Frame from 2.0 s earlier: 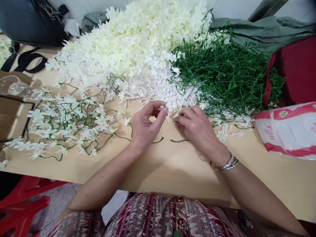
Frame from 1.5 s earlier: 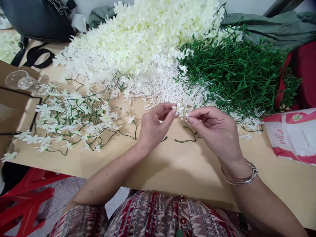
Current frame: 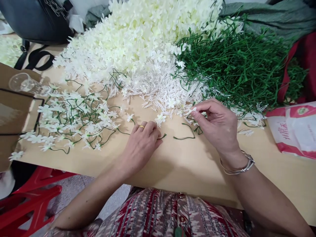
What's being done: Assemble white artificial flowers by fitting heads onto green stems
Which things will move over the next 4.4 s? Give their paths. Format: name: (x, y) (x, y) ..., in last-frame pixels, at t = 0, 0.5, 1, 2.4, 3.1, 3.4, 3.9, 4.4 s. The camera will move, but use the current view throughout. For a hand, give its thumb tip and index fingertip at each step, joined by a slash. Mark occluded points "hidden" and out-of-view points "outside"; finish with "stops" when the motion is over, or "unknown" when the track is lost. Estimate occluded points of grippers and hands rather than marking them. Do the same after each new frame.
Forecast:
green stem with a white blossom: (162, 137) (171, 122) (185, 121) (178, 144) (180, 139) (180, 141) (179, 141) (126, 121)
white flower head: (194, 111) (195, 114) (256, 93) (191, 130) (188, 128) (190, 128) (190, 130) (105, 116)
left hand: (158, 137)/(157, 138) (169, 128)/(168, 127) (184, 116)/(179, 119) (192, 131)/(185, 134) (193, 129)/(184, 131) (192, 127)/(185, 129) (192, 129)/(185, 132) (122, 105)/(120, 104)
right hand: (192, 111)/(193, 116) (191, 114)/(192, 113) (236, 100)/(241, 100) (189, 130)/(192, 134) (185, 128)/(189, 132) (190, 128)/(189, 128) (186, 131)/(190, 132) (207, 118)/(205, 117)

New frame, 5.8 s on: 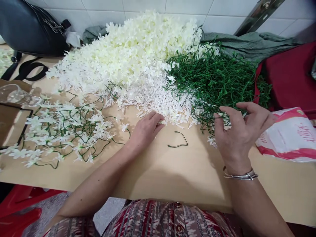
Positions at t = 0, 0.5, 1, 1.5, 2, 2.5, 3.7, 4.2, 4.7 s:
bent green stem: (183, 143) (183, 143) (183, 143) (183, 143) (183, 143) (183, 143) (175, 139) (176, 141) (179, 139)
white flower head: hidden (179, 118) (180, 113) (189, 120) (184, 121) (195, 121) (192, 127) stops
left hand: (161, 124)/(163, 122) (174, 120)/(173, 120) (180, 113)/(176, 114) (189, 122)/(187, 120) (187, 124)/(182, 116) (183, 133)/(184, 131) (189, 127)/(184, 127) (188, 128)/(188, 127) (188, 128)/(189, 127)
right hand: (216, 116)/(214, 110) (181, 125)/(181, 127) (192, 120)/(192, 119) (190, 123)/(197, 122) (186, 124)/(181, 116) (197, 117)/(196, 119) (191, 125)/(194, 125) (190, 125)/(191, 126) (191, 126)/(194, 126)

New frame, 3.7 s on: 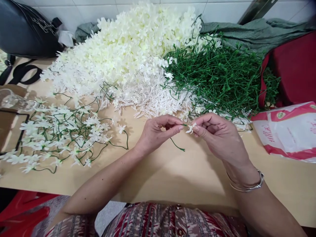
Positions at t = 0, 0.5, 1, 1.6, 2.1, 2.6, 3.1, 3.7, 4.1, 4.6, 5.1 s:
bent green stem: (174, 142) (175, 144) (177, 142) (179, 138) (178, 134) (178, 137) (178, 136) (170, 145) (164, 151) stops
white flower head: (191, 128) (189, 129) (191, 130) (189, 128) (186, 127) (187, 126) (185, 125) (187, 136) (182, 152) stops
left hand: (188, 128)/(183, 128) (187, 130)/(188, 128) (187, 130)/(188, 128) (187, 129)/(186, 129) (187, 128)/(182, 130) (188, 128)/(184, 130) (186, 127)/(182, 129) (186, 137)/(181, 137) (179, 137)/(179, 137) (182, 125)/(187, 119) (180, 118)/(172, 116)
right hand: (190, 126)/(193, 127) (189, 127)/(191, 127) (190, 128)/(194, 127) (189, 127)/(193, 126) (185, 127)/(188, 126) (185, 126)/(188, 126) (182, 126)/(186, 125) (197, 119)/(196, 116) (185, 121)/(179, 118) (184, 124)/(186, 120) (187, 121)/(187, 124)

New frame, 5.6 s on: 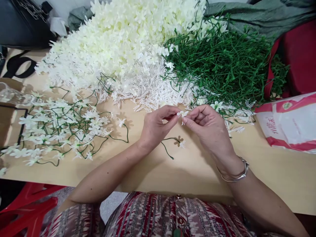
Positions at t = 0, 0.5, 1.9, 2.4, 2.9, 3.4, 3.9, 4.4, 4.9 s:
bent green stem: (164, 143) (164, 143) (164, 143) (174, 142) (167, 139) (165, 141) (165, 142) (164, 137) (163, 136)
white flower head: (182, 144) (182, 144) (182, 144) (185, 144) (178, 145) (175, 146) (175, 146) (158, 158) (157, 157)
white flower head: (183, 115) (185, 118) (205, 106) (202, 107) (195, 123) (183, 131) (183, 130) (181, 130) (179, 127)
left hand: (180, 116)/(180, 114) (181, 119)/(185, 119) (186, 135)/(188, 133) (178, 155)/(174, 159) (179, 128)/(177, 125) (179, 126)/(175, 127) (177, 128)/(177, 129) (178, 130)/(175, 133) (177, 129)/(174, 131)
right hand: (180, 118)/(190, 117) (181, 118)/(184, 114) (208, 106)/(207, 105) (205, 107)/(206, 108) (193, 121)/(192, 120) (180, 128)/(181, 128) (180, 129)/(183, 128) (180, 127)/(179, 128) (176, 132)/(178, 125)

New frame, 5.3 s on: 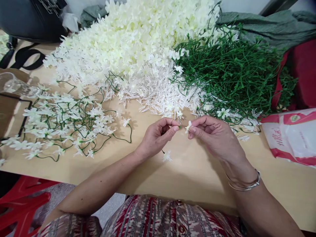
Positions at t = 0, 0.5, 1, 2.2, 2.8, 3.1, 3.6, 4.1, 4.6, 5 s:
bent green stem: (164, 146) (165, 147) (166, 147) (170, 147) (165, 141) (151, 131) (133, 119) stops
white flower head: (167, 156) (170, 156) (172, 156) (179, 150) (172, 146) hidden hidden hidden hidden hidden
white flower head: (189, 127) (186, 128) (183, 128) (181, 126) (180, 122) hidden hidden hidden hidden hidden
left hand: (184, 127)/(177, 128) (185, 130)/(180, 131) (186, 130)/(180, 132) (181, 129)/(179, 132) (174, 122)/(172, 123) (141, 103)/(155, 99) (153, 112)/(165, 125) (162, 118)/(171, 123) (166, 110)/(168, 114) (161, 109)/(164, 112)
right hand: (187, 128)/(190, 128) (183, 130)/(187, 130) (181, 130)/(184, 130) (180, 128)/(185, 128) (194, 119)/(189, 116) (192, 117)/(188, 115) (171, 133)/(165, 126) (181, 123)/(177, 119) (181, 121)/(179, 121) (187, 119)/(184, 122)

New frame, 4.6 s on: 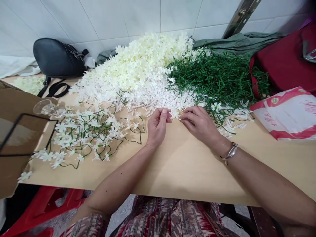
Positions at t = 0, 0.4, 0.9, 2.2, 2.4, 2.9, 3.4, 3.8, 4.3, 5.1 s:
white flower head: hidden hidden hidden (178, 108) (176, 117) (179, 121) (177, 118) (177, 117) (179, 118) (184, 122)
left hand: (167, 107)/(169, 113) (163, 108)/(166, 112) (169, 109)/(169, 110) (179, 107)/(176, 106) (177, 117)/(174, 118) (180, 121)/(177, 121) (181, 120)/(175, 120) (177, 116)/(174, 117) (180, 117)/(177, 119) (183, 122)/(184, 121)
right hand: (182, 119)/(180, 119) (187, 115)/(185, 119) (185, 117)/(179, 120) (183, 121)/(178, 122) (186, 118)/(183, 119) (197, 110)/(192, 108) (192, 114)/(189, 114) (191, 116)/(190, 118) (186, 122)/(188, 122) (183, 121)/(185, 124)

